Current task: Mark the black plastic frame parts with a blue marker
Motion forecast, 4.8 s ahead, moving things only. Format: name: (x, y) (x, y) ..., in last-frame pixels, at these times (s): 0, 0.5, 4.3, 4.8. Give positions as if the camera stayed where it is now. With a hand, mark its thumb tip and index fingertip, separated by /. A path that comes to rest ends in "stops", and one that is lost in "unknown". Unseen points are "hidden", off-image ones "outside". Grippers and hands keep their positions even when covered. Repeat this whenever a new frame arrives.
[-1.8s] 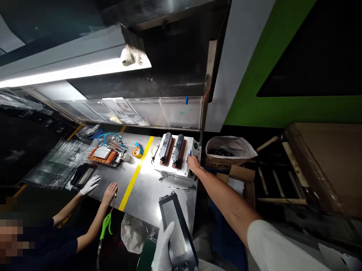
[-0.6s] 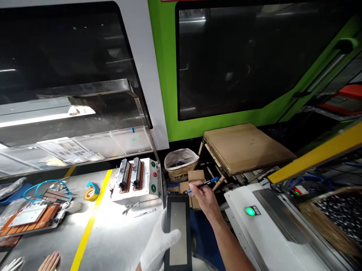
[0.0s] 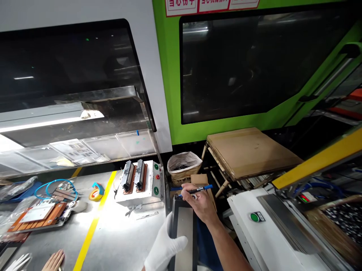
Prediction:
black plastic frame part: (184, 235) (169, 219) (166, 246) (163, 243)
blue marker: (196, 190) (211, 210) (202, 197) (211, 200)
left hand: (140, 232)/(136, 210) (161, 215)/(162, 206) (64, 264)/(71, 258) (66, 263)/(71, 258)
right hand: (183, 191)/(183, 199) (194, 206)/(191, 206) (188, 196)/(183, 200) (196, 200)/(192, 205)

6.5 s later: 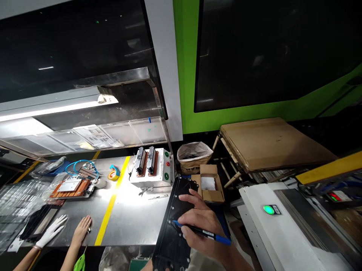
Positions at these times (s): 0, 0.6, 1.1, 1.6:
blue marker: (203, 233) (219, 215) (224, 217) (222, 219)
left hand: (88, 226)/(95, 220) (91, 226)/(101, 224) (92, 226)/(99, 223) (93, 226)/(98, 223)
right hand: (185, 225)/(180, 226) (203, 203)/(199, 204) (206, 205)/(201, 207) (204, 209)/(200, 213)

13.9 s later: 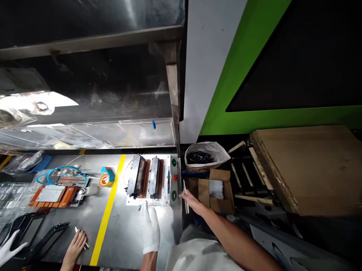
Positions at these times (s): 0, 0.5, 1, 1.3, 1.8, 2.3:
slim metal utility knife: (186, 197) (164, 203) (135, 210) stops
right hand: (179, 191)/(180, 193) (170, 176)/(165, 168) (163, 176)/(157, 173) (163, 174)/(157, 171) (163, 171)/(157, 168) (164, 192)/(157, 188)

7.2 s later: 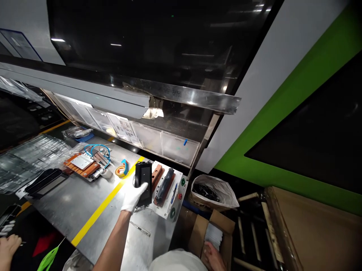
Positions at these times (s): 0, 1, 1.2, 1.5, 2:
blue marker: (174, 193) (199, 208) (218, 217) (235, 226) (232, 224)
black plastic frame part: (143, 184) (152, 254) (171, 258) (183, 264) (181, 270)
left hand: (147, 182)/(143, 174) (155, 241)/(152, 225) (174, 245)/(173, 226) (190, 251)/(189, 226) (189, 258)/(187, 226)
right hand: (202, 249)/(200, 244) (198, 199)/(192, 203) (208, 208)/(203, 211) (218, 215)/(214, 222) (215, 213)/(211, 221)

